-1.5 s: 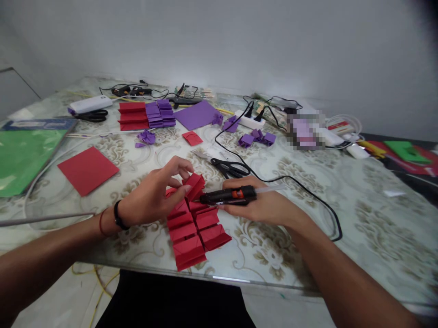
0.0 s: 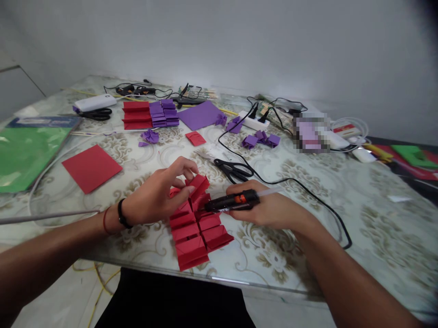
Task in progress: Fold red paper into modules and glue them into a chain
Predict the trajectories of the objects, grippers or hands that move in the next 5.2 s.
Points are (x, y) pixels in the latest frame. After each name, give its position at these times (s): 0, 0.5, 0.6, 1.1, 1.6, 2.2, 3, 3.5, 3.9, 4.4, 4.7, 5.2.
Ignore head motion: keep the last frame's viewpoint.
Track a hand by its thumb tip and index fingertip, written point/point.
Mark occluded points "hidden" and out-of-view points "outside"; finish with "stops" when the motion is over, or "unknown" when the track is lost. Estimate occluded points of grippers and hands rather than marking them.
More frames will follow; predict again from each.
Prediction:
black hot glue gun: (238, 200) (247, 197) (249, 195) (252, 191) (251, 189) (254, 194) (255, 183) stops
left hand: (193, 188)/(197, 175) (194, 188)/(197, 174) (193, 188)/(197, 175) (193, 188)/(197, 175) (192, 188)/(198, 175) (193, 189)/(198, 176) (191, 191)/(198, 177) (192, 192)/(203, 183) (194, 195)/(207, 191) (200, 208)/(204, 196) (199, 215)/(204, 194) (197, 215)/(201, 196)
right hand: (226, 212)/(242, 210) (238, 211)/(248, 209) (239, 209)/(245, 208) (242, 205)/(246, 204) (240, 202)/(245, 202) (237, 209)/(234, 200) (238, 205)/(228, 190) (212, 230)/(200, 224) (212, 223)/(206, 219) (215, 204)/(208, 210) (220, 205)/(214, 206) (218, 198)/(211, 203)

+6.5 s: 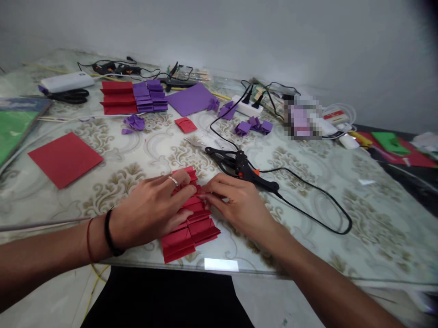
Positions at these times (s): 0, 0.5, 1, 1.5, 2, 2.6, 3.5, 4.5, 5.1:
red folded paper chain: (187, 219) (186, 218) (184, 218) (183, 216) (183, 217) (182, 217) (181, 215) (186, 216) (190, 229)
left hand: (190, 205)/(191, 195) (188, 203)/(183, 204) (186, 201)/(184, 205) (183, 198)/(176, 202) (180, 199)/(175, 203) (178, 199)/(173, 204) (182, 176)/(176, 165) (183, 190)/(184, 148) (184, 204)/(198, 169)
right hand: (202, 192)/(199, 196) (201, 192)/(198, 199) (200, 193)/(198, 198) (198, 193)/(195, 196) (199, 193)/(196, 197) (197, 192)/(192, 195) (196, 198)/(195, 192) (185, 203)/(185, 200) (197, 205)/(213, 214)

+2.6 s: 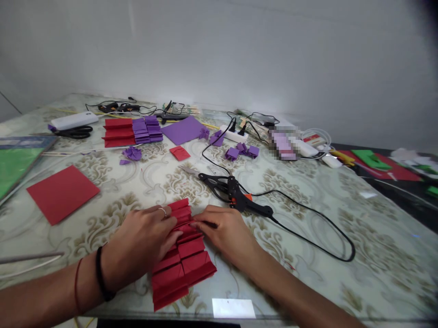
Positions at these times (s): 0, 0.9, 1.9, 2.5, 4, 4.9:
red folded paper chain: (179, 251) (176, 248) (180, 251) (185, 267) (191, 278) (188, 284)
left hand: (174, 229)/(169, 236) (177, 206)/(171, 195) (177, 222)/(177, 180) (178, 238)/(191, 199) (177, 233)/(183, 236) (182, 241)/(186, 244)
right hand: (193, 221)/(188, 225) (192, 228)/(191, 222) (179, 237)/(180, 232) (191, 238)/(208, 247) (187, 243)/(201, 256) (184, 258)/(202, 263)

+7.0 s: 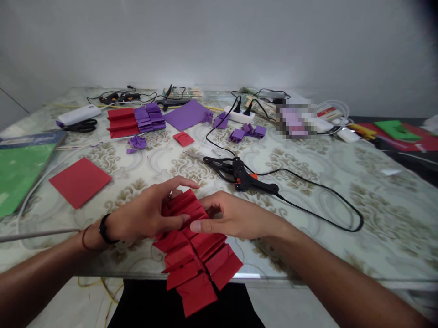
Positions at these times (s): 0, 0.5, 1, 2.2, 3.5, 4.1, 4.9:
red folded paper chain: (193, 248) (191, 242) (190, 237) (189, 244) (191, 241) (190, 232) (184, 228)
left hand: (191, 217)/(198, 189) (192, 211)/(194, 185) (190, 210)/(192, 185) (193, 206)/(181, 215) (188, 222)/(186, 204) (181, 203)/(179, 202) (170, 192)/(170, 196)
right hand: (188, 234)/(193, 235) (187, 231)/(198, 229) (186, 218)/(206, 221) (184, 224)/(210, 224) (184, 214)/(208, 219) (194, 210)/(187, 203) (196, 203)/(190, 212)

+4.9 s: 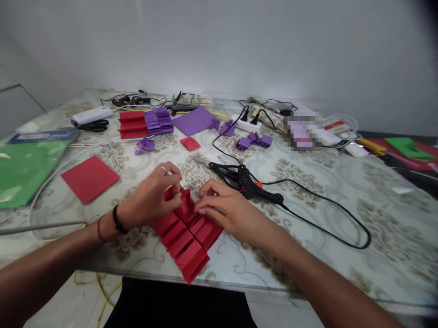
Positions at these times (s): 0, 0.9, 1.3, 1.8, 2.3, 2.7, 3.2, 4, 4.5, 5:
red folded paper chain: (188, 231) (186, 230) (186, 231) (186, 232) (186, 231) (186, 231) (185, 254) stops
left hand: (176, 194)/(176, 198) (183, 197)/(179, 207) (185, 202)/(178, 211) (184, 201)/(181, 209) (184, 196)/(192, 187) (180, 191)/(184, 185) (186, 206)/(186, 209) (177, 194)/(178, 200) (181, 199)/(180, 207) (186, 214)/(190, 210)
right hand: (201, 207)/(195, 215) (201, 206)/(198, 214) (195, 212)/(194, 215) (195, 213)/(198, 218) (194, 210)/(192, 214) (197, 207)/(194, 205) (197, 210)/(204, 213) (197, 220)/(196, 226) (199, 212)/(196, 218) (195, 236)/(193, 223)

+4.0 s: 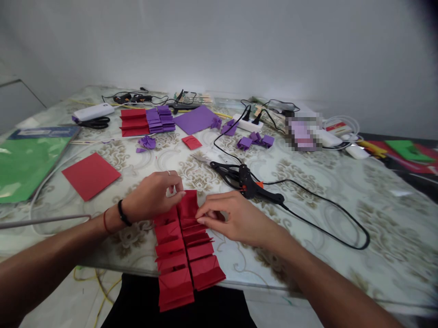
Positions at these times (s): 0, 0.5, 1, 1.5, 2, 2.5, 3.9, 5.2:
red folded paper chain: (186, 250) (187, 250) (186, 252) (187, 248) (188, 248) (188, 249) (182, 229) (179, 222)
left hand: (179, 192)/(179, 198) (182, 197)/(181, 205) (187, 212)/(192, 208) (182, 193)/(189, 190) (182, 194)/(185, 191) (184, 195)/(189, 190) (190, 210)/(185, 220) (188, 210)/(184, 218)
right hand: (199, 219)/(197, 224) (200, 210)/(197, 217) (196, 234)/(195, 222) (198, 234)/(199, 236) (201, 239)/(207, 239) (196, 230)/(205, 229) (196, 214)/(198, 218) (198, 216)/(198, 219)

